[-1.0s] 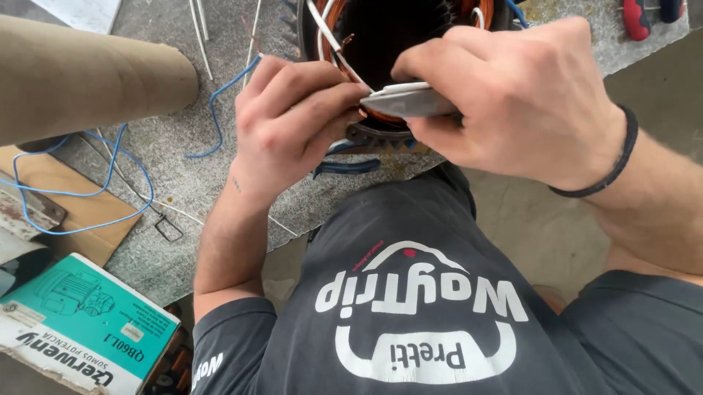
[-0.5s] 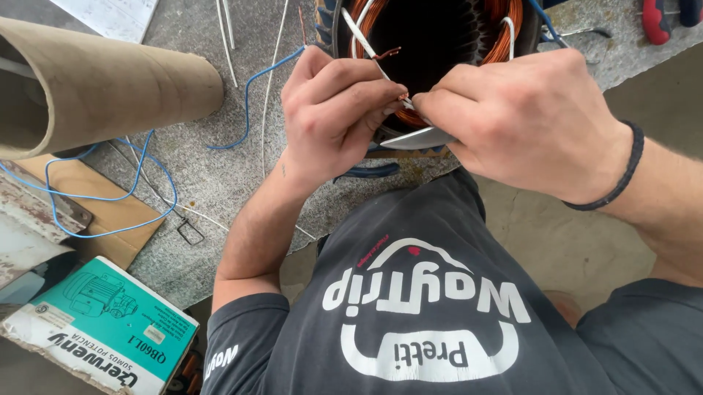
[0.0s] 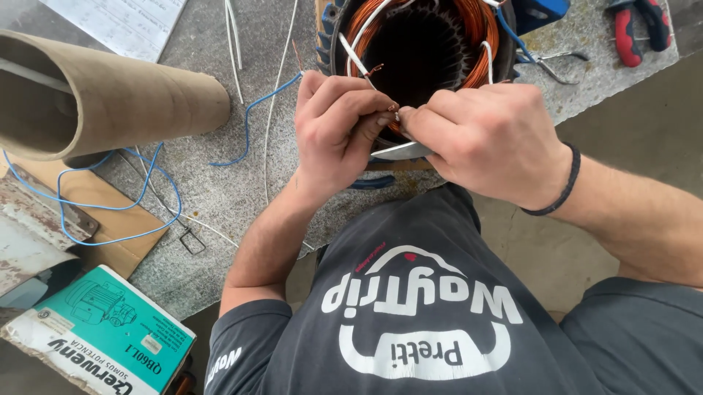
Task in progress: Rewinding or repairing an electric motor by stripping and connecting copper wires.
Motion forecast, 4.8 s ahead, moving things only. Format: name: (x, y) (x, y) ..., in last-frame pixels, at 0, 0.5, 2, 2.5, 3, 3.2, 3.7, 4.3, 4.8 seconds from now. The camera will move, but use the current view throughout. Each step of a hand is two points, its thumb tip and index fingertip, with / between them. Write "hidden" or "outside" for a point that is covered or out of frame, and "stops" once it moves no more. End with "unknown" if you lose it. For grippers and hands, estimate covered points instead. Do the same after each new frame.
motor stator with copper windings: (417, 57) (417, 57) (369, 37) (387, 26) (394, 24) (381, 25) (379, 73) (379, 73) hidden
silver utility knife: (404, 151) (512, 191) (498, 151) (415, 184) (548, 77) (527, 76) (458, 130) (449, 131) (437, 128)
blue-handled wire cutters: (369, 179) (369, 179) (369, 179) (373, 202) (510, 78) (494, 74) (529, 94) (529, 94) hidden
wooden board: (398, 165) (398, 165) (364, 134) (376, 128) (385, 128) (377, 129) (387, 143) stops
left hand: (391, 110)/(389, 101) outside (250, 4)/outside (263, 1)/(267, 2) (265, 3)/(271, 8) (260, 4)/(268, 11) (281, 129)/(263, 106) unknown
right hand: (431, 133)/(410, 118) (467, 170)/(490, 151) (463, 136)/(483, 102) (406, 186)/(405, 150) (511, 89)/(553, 58) (499, 86)/(528, 61) (444, 129)/(451, 112) (439, 131)/(444, 117) (426, 128)/(438, 127)

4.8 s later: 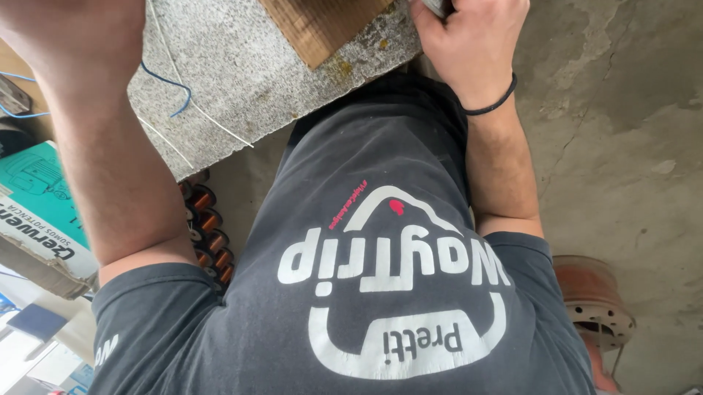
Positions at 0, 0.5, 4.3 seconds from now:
silver utility knife: (437, 7) (426, 18) (286, 26)
right hand: (421, 5)/(438, 4) (417, 14)/(433, 14) outside

